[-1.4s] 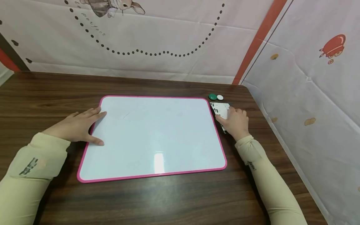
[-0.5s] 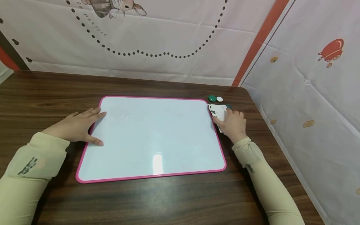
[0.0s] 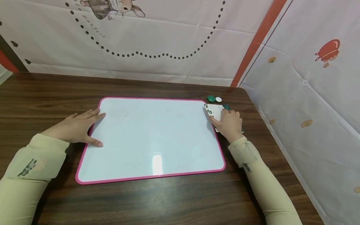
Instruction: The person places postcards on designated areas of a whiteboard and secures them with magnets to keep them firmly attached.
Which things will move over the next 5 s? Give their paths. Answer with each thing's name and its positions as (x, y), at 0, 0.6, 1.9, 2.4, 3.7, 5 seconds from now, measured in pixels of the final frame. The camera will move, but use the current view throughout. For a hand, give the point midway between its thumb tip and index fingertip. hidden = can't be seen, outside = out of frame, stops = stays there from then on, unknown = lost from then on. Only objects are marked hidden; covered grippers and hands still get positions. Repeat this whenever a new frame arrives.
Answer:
white postcard with calligraphy: (218, 117) (210, 118) (195, 123) stops
right hand: (215, 115) (206, 117) (189, 120) (188, 121) (187, 122) (190, 116)

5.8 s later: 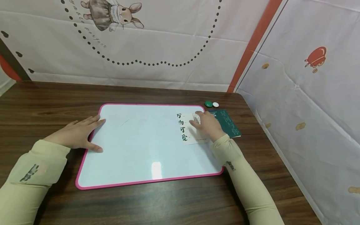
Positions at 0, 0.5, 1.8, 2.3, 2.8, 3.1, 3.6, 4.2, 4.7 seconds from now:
right hand: (191, 117) (194, 116) (201, 112) (203, 112) (204, 111) (207, 110) (212, 108) (216, 106) (219, 105)

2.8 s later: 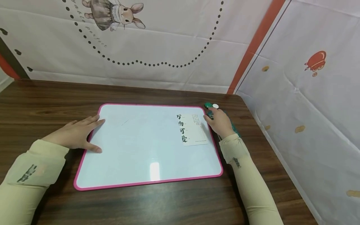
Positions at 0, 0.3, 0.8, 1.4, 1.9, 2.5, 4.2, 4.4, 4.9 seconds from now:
right hand: (205, 112) (207, 111) (212, 109) (216, 108) (219, 106) (217, 104) stops

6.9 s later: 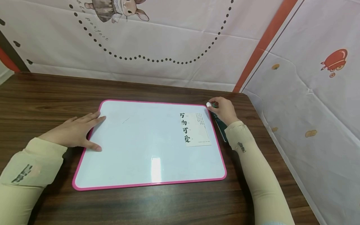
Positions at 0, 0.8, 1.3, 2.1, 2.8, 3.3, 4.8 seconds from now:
white round magnet: (209, 104) (208, 104) (206, 105) (200, 108) (193, 111) stops
right hand: (207, 105) (207, 105) (204, 106) (197, 109) (192, 113) stops

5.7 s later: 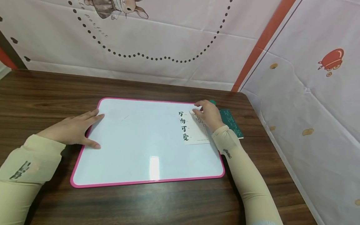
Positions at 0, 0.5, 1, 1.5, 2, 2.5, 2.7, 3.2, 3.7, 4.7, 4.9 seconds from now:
right hand: (192, 108) (195, 106) (197, 105) (200, 104) (203, 104) (211, 102) (212, 102) (215, 102) (216, 102) (223, 104) (223, 106)

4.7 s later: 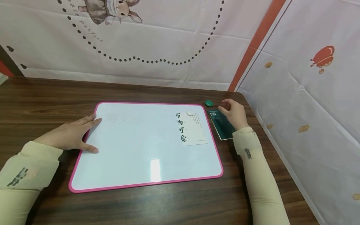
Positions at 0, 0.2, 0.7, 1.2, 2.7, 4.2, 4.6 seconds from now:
right hand: (219, 104) (220, 106) (219, 110) (219, 115) (217, 119) stops

